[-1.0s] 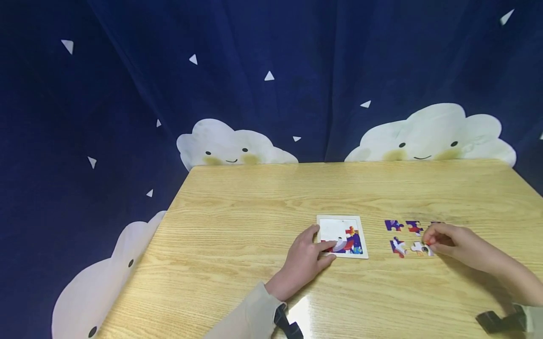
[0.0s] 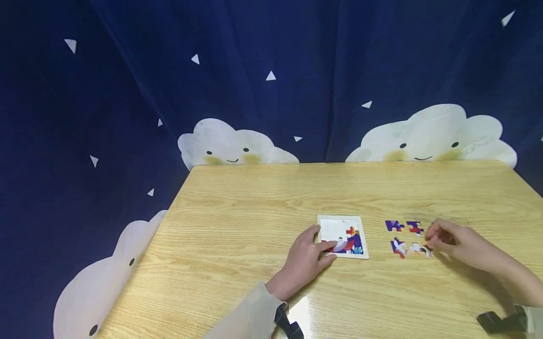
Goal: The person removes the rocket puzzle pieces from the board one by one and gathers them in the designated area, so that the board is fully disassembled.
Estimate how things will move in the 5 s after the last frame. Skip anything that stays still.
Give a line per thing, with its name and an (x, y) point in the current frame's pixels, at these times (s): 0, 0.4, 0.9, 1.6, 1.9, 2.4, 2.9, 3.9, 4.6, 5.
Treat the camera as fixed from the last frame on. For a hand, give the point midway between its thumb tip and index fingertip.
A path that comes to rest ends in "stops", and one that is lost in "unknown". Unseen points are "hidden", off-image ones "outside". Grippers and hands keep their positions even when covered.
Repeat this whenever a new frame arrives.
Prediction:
right hand: (428, 239) (416, 237) (389, 238) (357, 237) (351, 235) (351, 236) (351, 236) (351, 234) (354, 234) (357, 232)

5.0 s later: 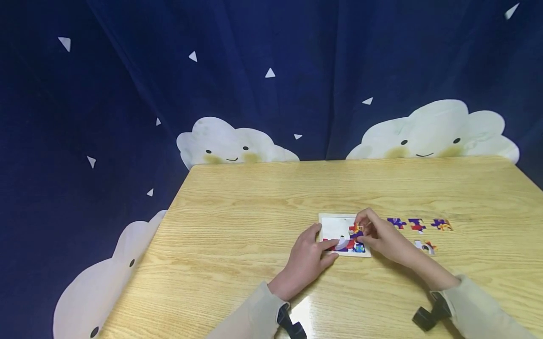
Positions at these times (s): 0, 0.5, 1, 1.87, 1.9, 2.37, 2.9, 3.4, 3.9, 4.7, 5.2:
orange and purple puzzle piece: (356, 231) (358, 229) (361, 231) (380, 233) (381, 234) (393, 233) (407, 233) (420, 235) (433, 238) (452, 242) (453, 242)
right hand: (358, 231) (360, 229) (362, 230) (382, 232) (383, 232) (395, 231) (410, 233) (424, 232) (436, 235) (454, 239) (455, 240)

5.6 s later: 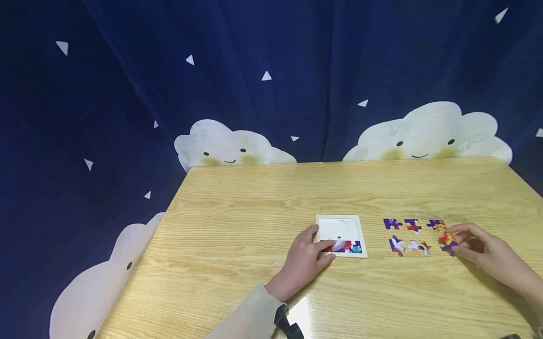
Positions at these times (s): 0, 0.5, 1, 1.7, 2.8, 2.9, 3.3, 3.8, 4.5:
right hand: (449, 241) (448, 240) (445, 241) (412, 237) (350, 244) (348, 245) (340, 242) (336, 243) (333, 244)

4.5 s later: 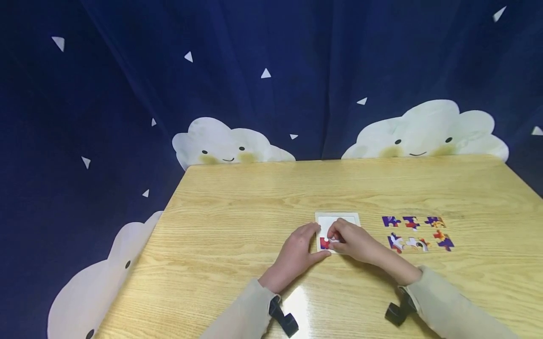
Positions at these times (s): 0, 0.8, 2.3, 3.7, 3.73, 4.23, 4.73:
red corner puzzle piece: (326, 243) (327, 242) (329, 241) (360, 258) (362, 259) (377, 266) (391, 267)
right hand: (332, 241) (334, 242) (337, 239) (368, 256) (369, 256) (385, 264) (400, 264)

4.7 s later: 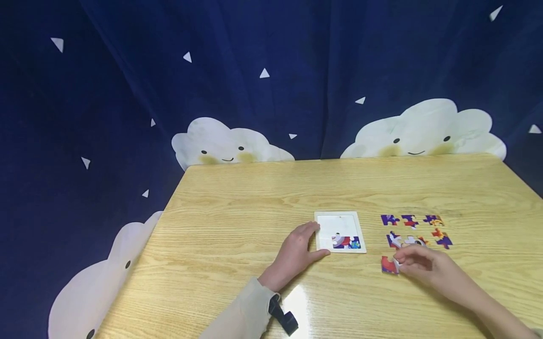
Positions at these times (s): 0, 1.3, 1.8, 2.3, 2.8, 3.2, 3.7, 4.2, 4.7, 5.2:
red corner puzzle piece: (389, 266) (404, 266) (404, 266) (404, 266) (403, 268) (403, 269) (403, 269) (403, 269) hidden hidden
right hand: (399, 263) (414, 263) (412, 264) (411, 264) (408, 264) (410, 264) (406, 261) (385, 252) (366, 245) (350, 241)

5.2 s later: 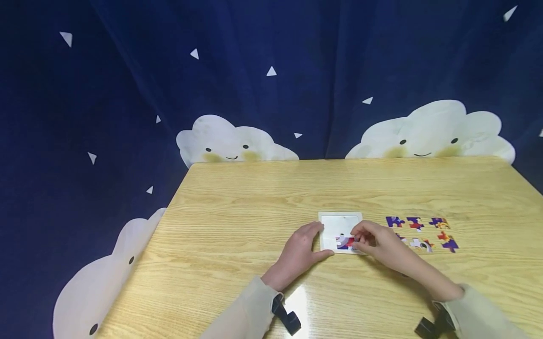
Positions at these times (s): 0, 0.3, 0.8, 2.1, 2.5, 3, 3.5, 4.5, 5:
white and purple puzzle piece: (342, 242) (342, 242) (342, 242) (343, 241) (343, 242) (344, 242) (345, 242) (359, 249) (375, 254)
right hand: (354, 242) (350, 241) (344, 239) (345, 240) (347, 239) (348, 240) (349, 239) (362, 245) (378, 250)

